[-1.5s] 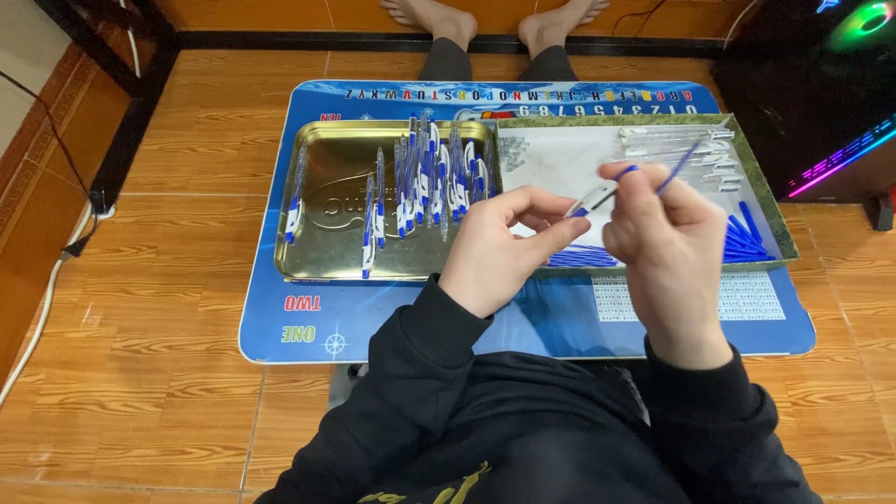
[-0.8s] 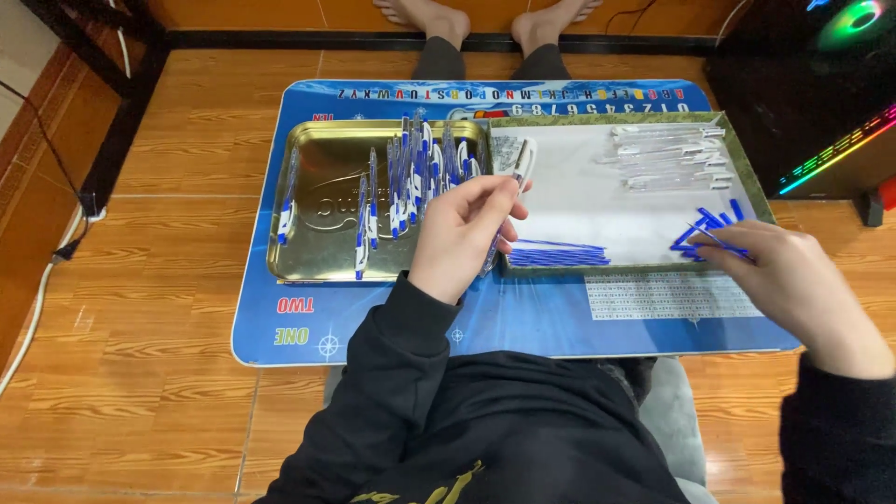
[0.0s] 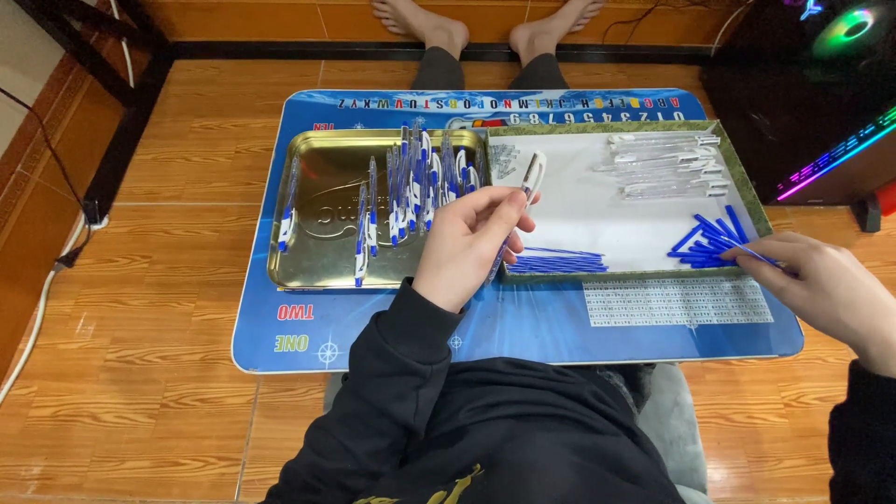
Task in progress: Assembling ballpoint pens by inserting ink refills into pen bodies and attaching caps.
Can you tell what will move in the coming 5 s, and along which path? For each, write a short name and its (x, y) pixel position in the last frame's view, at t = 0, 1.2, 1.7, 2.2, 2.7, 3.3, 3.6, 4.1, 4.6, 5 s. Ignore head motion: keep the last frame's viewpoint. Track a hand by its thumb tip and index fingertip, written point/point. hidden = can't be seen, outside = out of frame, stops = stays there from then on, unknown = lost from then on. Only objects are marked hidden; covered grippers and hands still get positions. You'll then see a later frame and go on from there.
thin blue ink refill: (752, 253) (824, 126) (696, 163) (702, 158) (636, 133) (536, 108) (553, 89) (581, 185) (552, 233) (573, 213)
clear pen barrel with white clip: (518, 210) (743, 96) (671, 161) (671, 164) (706, 162) stops
thin blue ink refill: hidden (594, 201) (565, 166) (541, 162) (548, 181) (522, 164) (514, 165) (550, 194) (545, 262) hidden
left hand: (519, 201)/(538, 201) (550, 234)/(566, 234) (531, 214)/(548, 218) (526, 218)/(537, 214) (527, 223)/(529, 225) (504, 219)/(514, 217) (503, 218)/(510, 219) (495, 201)/(503, 202) (399, 188)/(404, 178) (407, 208)/(402, 194)
right hand: (746, 260)/(740, 262) (724, 130)/(714, 109) (701, 175)/(692, 158) (701, 176)/(702, 149) (583, 131)/(561, 144) (507, 144)/(518, 156) (518, 132)/(523, 145) (550, 204)/(541, 183) (548, 256)/(549, 253) (565, 231)/(564, 231)

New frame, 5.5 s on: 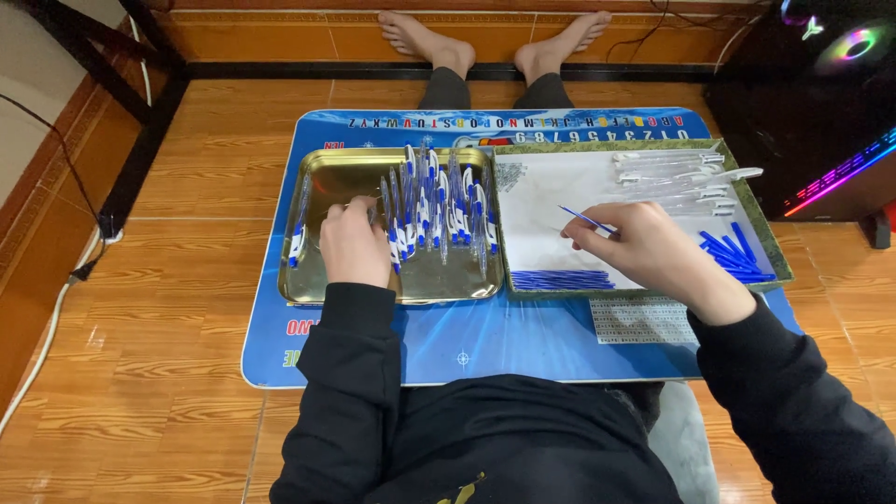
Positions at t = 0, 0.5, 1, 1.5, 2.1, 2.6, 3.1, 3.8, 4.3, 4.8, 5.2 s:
thin blue ink refill: (588, 220) (578, 214) (679, 176) (629, 177) (611, 248) (649, 210) (760, 157) (751, 262) (672, 269) (613, 200) (748, 82)
clear pen barrel with white clip: hidden (498, 208) (572, 219) (519, 240) (530, 228) (529, 247) (550, 258) (522, 248) (567, 259) (593, 193) (668, 111)
blue pen plunger: hidden (563, 256) (631, 182) (543, 190) (479, 185) (521, 191) (660, 178) (716, 273) hidden hidden hidden
left hand: (373, 227)/(373, 205) (477, 194)/(475, 165) (521, 251)/(524, 235) (538, 231)/(534, 209) (517, 213)/(504, 205) (542, 242)/(528, 216) (561, 261)/(568, 250) (527, 241)/(539, 235) (504, 229)/(512, 210) (534, 252)/(550, 251) (545, 262)/(562, 260)
right hand: (579, 230)/(576, 243) (558, 230)/(534, 219) (613, 206)/(599, 182) (607, 197)/(561, 201) (561, 227)/(532, 224) (628, 199)/(583, 187) (677, 176)/(659, 172) (746, 277)/(746, 275) (657, 279)/(633, 242) (583, 226)/(567, 213) (684, 107)/(667, 94)

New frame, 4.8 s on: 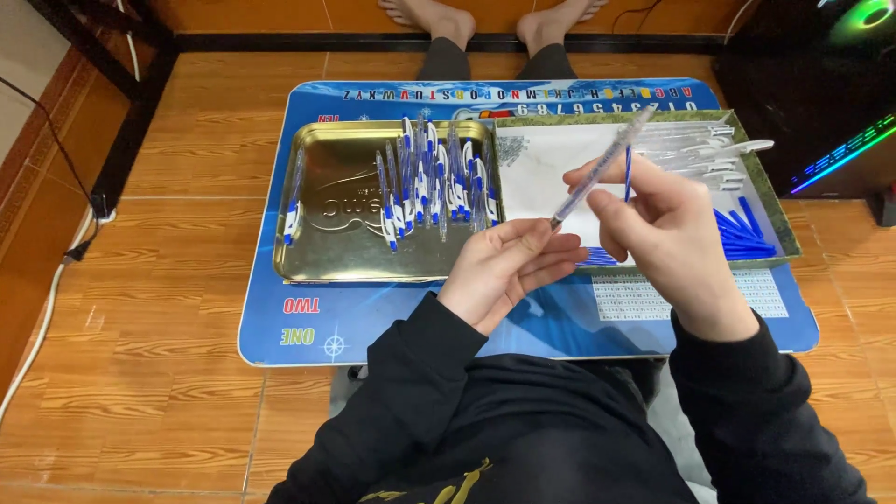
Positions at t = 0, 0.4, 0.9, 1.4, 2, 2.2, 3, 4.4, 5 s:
thin blue ink refill: (627, 171) (789, 33) (695, 144) (729, 136) (629, 107) (598, 63) (534, 143) (575, 218) (576, 214)
clear pen barrel with white clip: (605, 165) (694, 70) (671, 150) (677, 150) hidden hidden hidden hidden hidden
thin blue ink refill: hidden (592, 188) (586, 176) (582, 176) (572, 179) (580, 178) (514, 161) (558, 250) hidden
left hand: (540, 228)/(556, 228) (552, 240)/(568, 238) (544, 235)/(563, 233) (544, 233)/(561, 232) (552, 234)/(561, 233) (551, 237)/(563, 238) (531, 219)/(539, 223) (403, 194)/(403, 177) (412, 209)/(387, 180)
right hand: (594, 200)/(576, 186) (713, 64)/(694, 50) (693, 157)/(698, 137) (732, 160)/(732, 134) (608, 125)/(591, 142) (589, 105)/(572, 110) (523, 153)/(507, 180) (571, 230)/(567, 230) (573, 221)/(567, 223)

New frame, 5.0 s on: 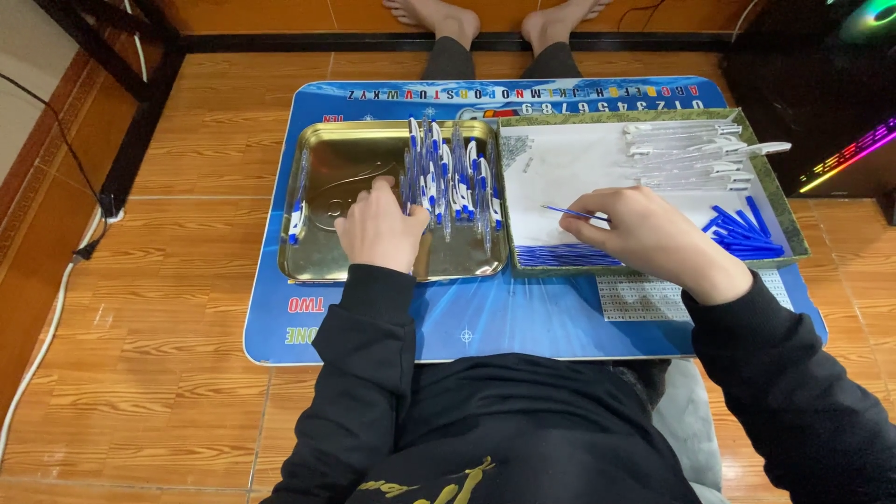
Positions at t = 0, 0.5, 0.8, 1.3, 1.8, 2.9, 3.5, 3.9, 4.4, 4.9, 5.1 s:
thin blue ink refill: (577, 214) (569, 220) (571, 214) (602, 171) (690, 124) (636, 152) (612, 187) (718, 21) hidden hidden hidden
clear pen barrel with white clip: hidden (418, 186) (397, 155) (506, 177) (568, 211) (568, 247) (532, 194) (484, 157) (458, 160) (459, 168) (470, 172)
blue pen plunger: hidden hidden hidden (588, 177) (637, 152) (554, 177) (489, 153) (445, 97) (432, 96) (437, 105) (470, 103)
left hand: (414, 211)/(389, 182) (415, 212)/(394, 191) (415, 167)/(409, 175) (505, 168)/(523, 155) (545, 214)/(563, 205) (563, 221)/(570, 216) (526, 177)/(519, 175) (482, 135)/(482, 125) (455, 128)/(453, 126) (454, 134)/(451, 124) (476, 150)/(468, 129)
right hand: (573, 221)/(568, 223) (564, 226)/(559, 230) (564, 221)/(553, 221) (589, 183)/(577, 201) (644, 146)/(622, 144) (605, 176)/(579, 171) (573, 168)/(536, 181) (640, 32)/(590, 67) unknown

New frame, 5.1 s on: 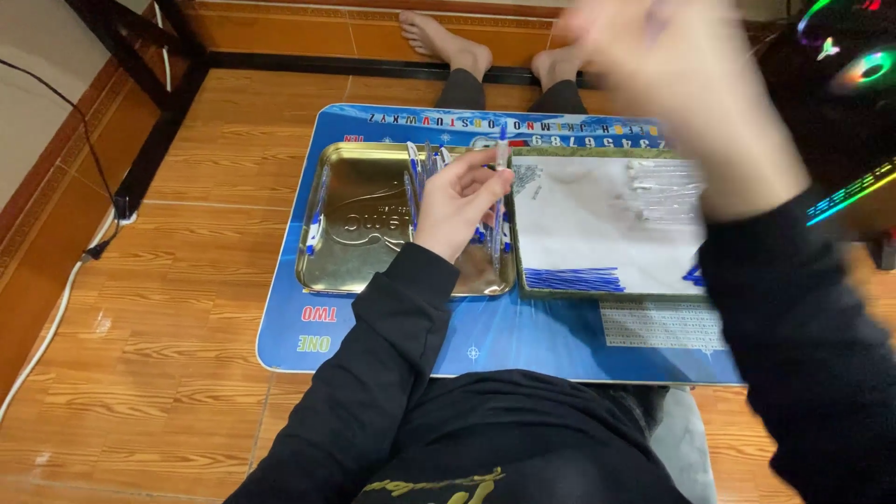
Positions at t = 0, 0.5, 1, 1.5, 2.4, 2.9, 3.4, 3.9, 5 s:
thin blue ink refill: hidden (692, 88) (769, 226) (617, 192) (741, 153) (778, 99) (629, 124) hidden (598, 224)
clear pen barrel with white clip: (500, 196) (520, 221) (518, 206) (598, 172) (690, 157) hidden hidden hidden hidden
blue pen plunger: (504, 133) (589, 108) (725, 266) hidden hidden hidden hidden hidden hidden
thin blue ink refill: hidden hidden hidden hidden (568, 179) (551, 177) (555, 176) (554, 175) (578, 268)
left hand: (508, 176)/(499, 156) (526, 205)/(535, 182) (504, 183)/(507, 146) (530, 206)/(534, 210) (525, 218)/(534, 222) (518, 211)/(523, 220) (518, 216)/(520, 223) (520, 217)/(518, 224) (458, 208)/(452, 196)
right hand: (556, 90)/(551, 79) (607, 95)/(582, 99) (730, 252)/(734, 246) (572, 197)/(566, 178) (703, 147)/(694, 160) (734, 99)/(718, 112) (592, 157)/(568, 144) (535, 181)/(542, 188) (587, 251)/(578, 253)

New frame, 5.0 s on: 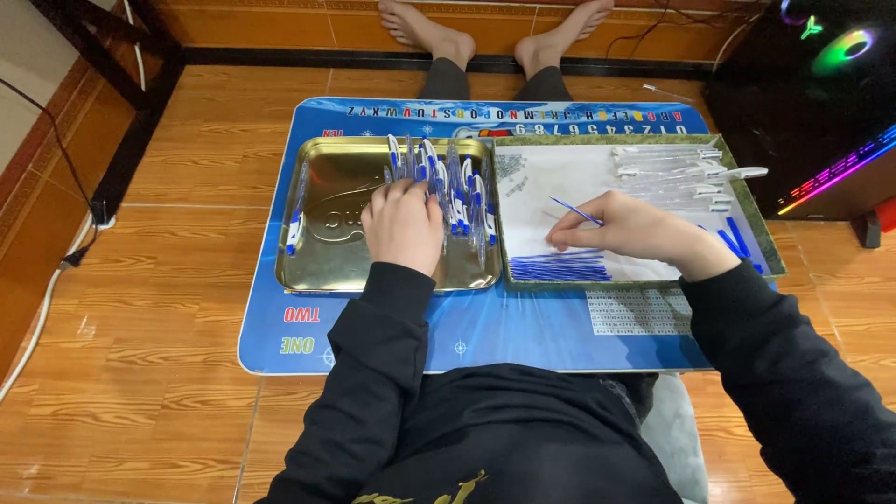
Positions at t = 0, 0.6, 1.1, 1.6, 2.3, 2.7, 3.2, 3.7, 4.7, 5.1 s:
thin blue ink refill: (575, 211) (576, 210) (572, 211) (581, 187) (619, 162) (640, 220) (637, 201) (658, 201) (757, 256) (727, 242)
clear pen barrel with white clip: hidden hidden (380, 197) (492, 183) (548, 227) (548, 226) (559, 227) (561, 258) (532, 245) (565, 258)
blue pen plunger: hidden hidden hidden (558, 220) (580, 178) (519, 157) (558, 168) (606, 197) (711, 269) hidden
left hand: (435, 201)/(429, 189) (394, 206)/(398, 188) (386, 208)/(371, 172) (476, 177)/(480, 155) (555, 221)/(564, 209) (529, 200)/(545, 193) (566, 217)/(552, 198) (583, 244)/(574, 223) (533, 224)/(552, 217) (522, 224)/(526, 192)
right hand: (565, 239)/(556, 242) (565, 231)/(555, 240) (559, 230)/(551, 242) (569, 202)/(537, 209) (583, 190)/(563, 184) (593, 196)/(570, 187) (609, 189)/(570, 198) (609, 200)/(582, 195) (739, 275)/(740, 269) (683, 248)/(669, 221)

